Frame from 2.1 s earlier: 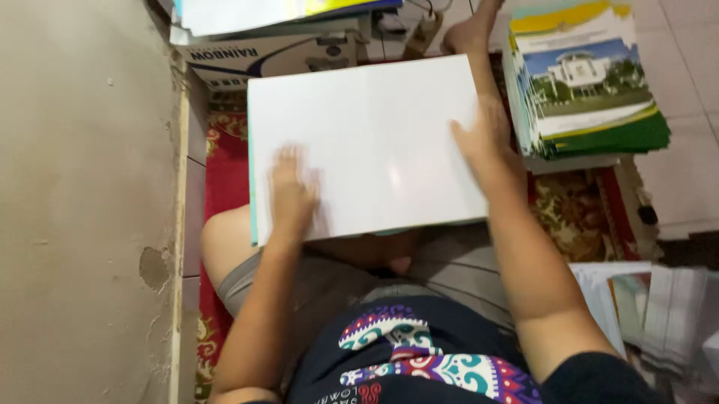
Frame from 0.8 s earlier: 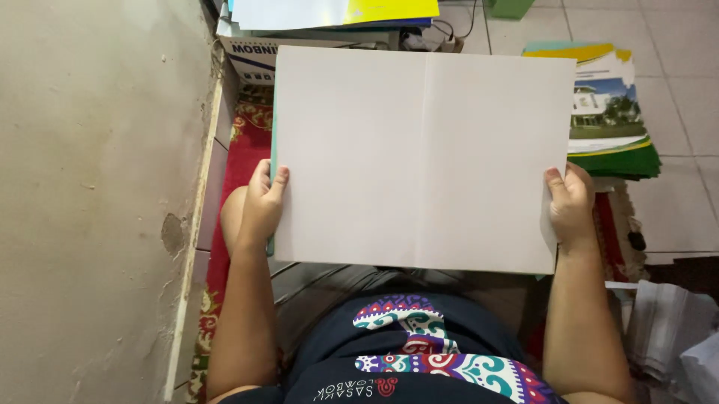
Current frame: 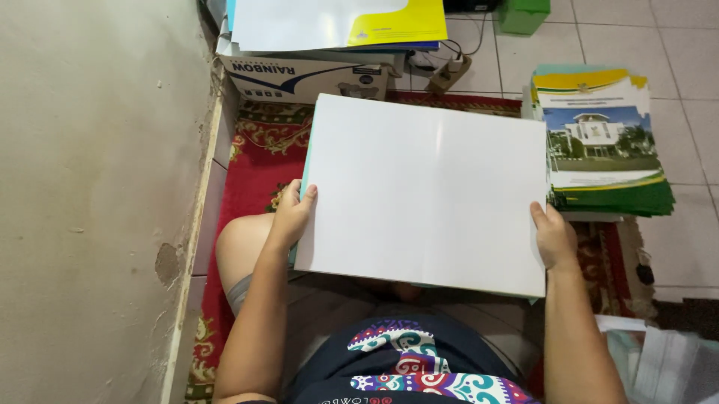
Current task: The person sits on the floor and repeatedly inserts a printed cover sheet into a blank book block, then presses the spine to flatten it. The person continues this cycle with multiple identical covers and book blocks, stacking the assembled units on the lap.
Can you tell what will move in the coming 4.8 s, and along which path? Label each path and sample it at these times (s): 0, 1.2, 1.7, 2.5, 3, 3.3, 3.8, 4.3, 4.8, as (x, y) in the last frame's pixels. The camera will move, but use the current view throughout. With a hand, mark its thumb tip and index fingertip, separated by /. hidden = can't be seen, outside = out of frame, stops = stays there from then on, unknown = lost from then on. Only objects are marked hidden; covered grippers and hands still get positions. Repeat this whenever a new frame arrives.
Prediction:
stack of open white folder sheets: (427, 195) (400, 185) (397, 184) (397, 178) (403, 173) (404, 175) (406, 183) (401, 180) (401, 179)
yellow and green printed cover: (599, 139) (599, 139) (599, 139) (599, 139) (599, 136) (608, 124) (496, 164) (488, 161) (474, 172)
left hand: (309, 186)/(309, 190) (295, 183)/(296, 187) (289, 187)/(292, 190) (443, 159)/(443, 157) (433, 156)/(436, 158) (435, 156)/(437, 157) (422, 147)/(428, 148) (421, 157)/(425, 150) (397, 167)/(400, 158)
right hand: (534, 199)/(532, 200) (495, 178)/(490, 179) (497, 176)/(491, 178) (511, 177)/(503, 180) (551, 187)/(574, 183) (591, 165)/(591, 176) (508, 220)/(523, 203) (558, 214)/(556, 193) (536, 228)/(537, 207)

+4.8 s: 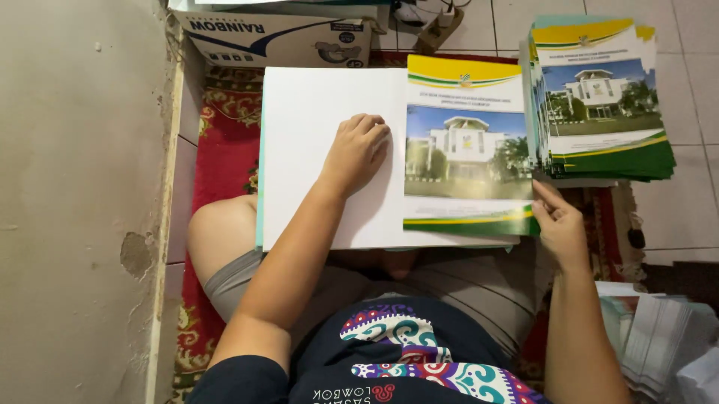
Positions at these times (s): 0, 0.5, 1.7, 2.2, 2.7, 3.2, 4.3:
yellow and green printed cover: (467, 146) (460, 152) (461, 154) (455, 153) (458, 153) (448, 159) (451, 162)
left hand: (384, 146)/(387, 135) (397, 154)/(390, 135) (403, 165)/(397, 127) (402, 162)/(398, 126) (410, 71)/(405, 43) (422, 105)/(411, 76) (421, 105)/(410, 76)
right hand: (533, 206)/(535, 184) (531, 207)/(531, 182) (545, 184)/(525, 175) (412, 202)/(416, 167) (408, 205)/(416, 165) (472, 157)/(492, 129) (524, 93)/(517, 96)

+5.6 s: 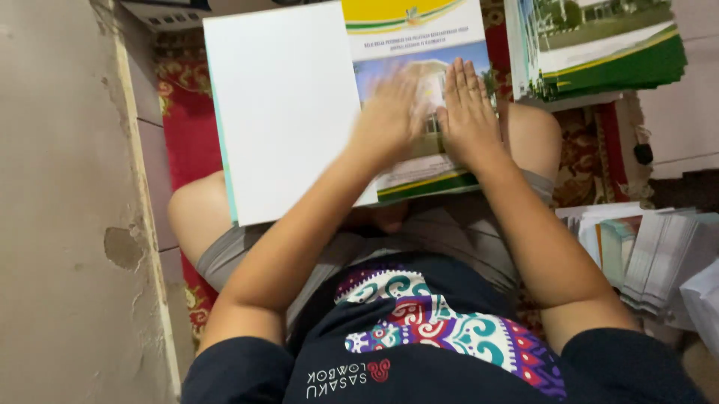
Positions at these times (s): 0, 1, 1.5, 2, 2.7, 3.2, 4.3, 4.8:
stack of open white folder sheets: (354, 107) (361, 108) (361, 106) (360, 108) (347, 109) (341, 116) (358, 109) (359, 109)
yellow and green printed cover: (422, 92) (431, 96) (428, 95) (429, 95) (404, 64) (344, 116) (361, 109) (361, 108)
left hand: (428, 104)/(422, 72) (395, 53)/(385, 21) (386, 106)/(372, 69) (373, 148)/(367, 111) (351, 141)/(349, 106) (287, 210)/(300, 149) (332, 107)/(322, 70) (331, 108)/(322, 71)
right hand: (440, 108)/(450, 67) (439, 135)/(454, 93) (434, 134)/(449, 95) (482, 129)/(505, 113) (433, 118)/(424, 89) (361, 166)/(362, 124) (352, 125)/(356, 81) (327, 36)/outside

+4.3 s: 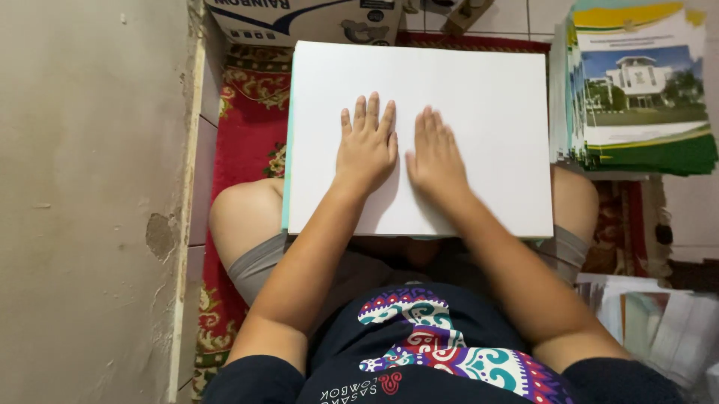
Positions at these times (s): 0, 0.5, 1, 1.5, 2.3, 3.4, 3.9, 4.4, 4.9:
left hand: (395, 135)/(392, 101) (393, 136)/(392, 102) (390, 136)/(390, 102) (385, 136)/(387, 102) (450, 208)/(454, 175) (444, 172)/(452, 142) (439, 169)/(448, 137) (442, 127)/(448, 112) (439, 127)/(447, 115)
right hand: (409, 154)/(421, 116) (402, 73)/(417, 40) (402, 175)/(414, 139) (410, 53)/(431, 24) (469, 141)/(482, 124) (470, 143)/(485, 127) (528, 225)/(533, 211) (615, 151)/(615, 148) (711, 158)/(702, 159)

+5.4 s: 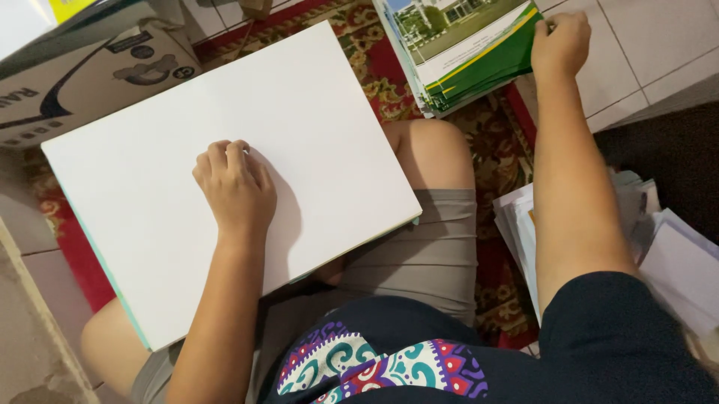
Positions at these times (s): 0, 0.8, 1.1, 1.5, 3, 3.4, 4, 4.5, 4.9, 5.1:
yellow and green printed cover: (463, 25) (465, 27) (448, 28) (339, 104) (284, 176) (267, 188) (263, 197) stops
left hand: (244, 163)/(246, 151) (248, 163)/(246, 148) (247, 162)/(245, 151) (244, 158)/(235, 148) (260, 203)/(254, 183) (269, 211)/(233, 163) (266, 206)/(232, 156) (270, 209)/(238, 155) stops
right hand: (545, 18)/(547, 24) (414, 100)/(433, 78) (442, 94)/(442, 95) (373, 156)/(372, 160) (424, 140)/(411, 128) (416, 148)/(396, 124) (407, 162)/(394, 136) (410, 156)/(396, 134) (403, 159)/(394, 136) (364, 166)/(371, 140)

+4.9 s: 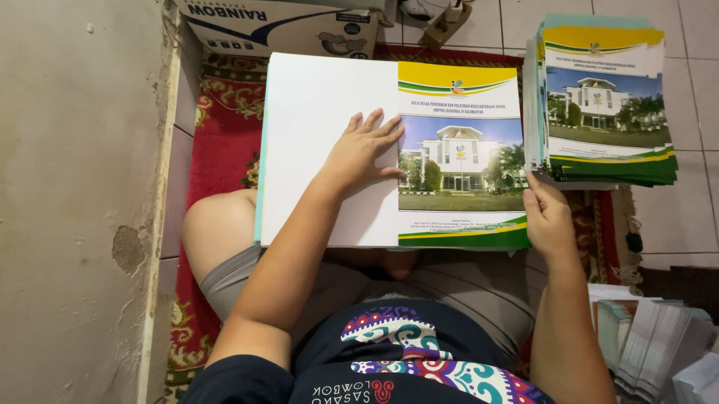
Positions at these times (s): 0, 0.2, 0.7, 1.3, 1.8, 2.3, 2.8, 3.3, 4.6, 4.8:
left hand: (407, 178)/(405, 127) (407, 178)/(407, 128) (405, 151)/(409, 127) (403, 153)/(405, 127) (420, 50)/(407, 25) (430, 103)/(416, 73) (427, 108)/(413, 79) (428, 109)/(419, 76) (470, 187)/(474, 151) (463, 253)/(476, 220)
right hand: (527, 193)/(526, 173) (496, 183)/(512, 165) (403, 277)/(381, 254) (452, 193)/(472, 159) (458, 195)/(474, 161) (444, 178)/(458, 147) (457, 88)/(472, 52) (437, 151)/(443, 119) (497, 199)/(520, 170) (494, 201)/(515, 170)

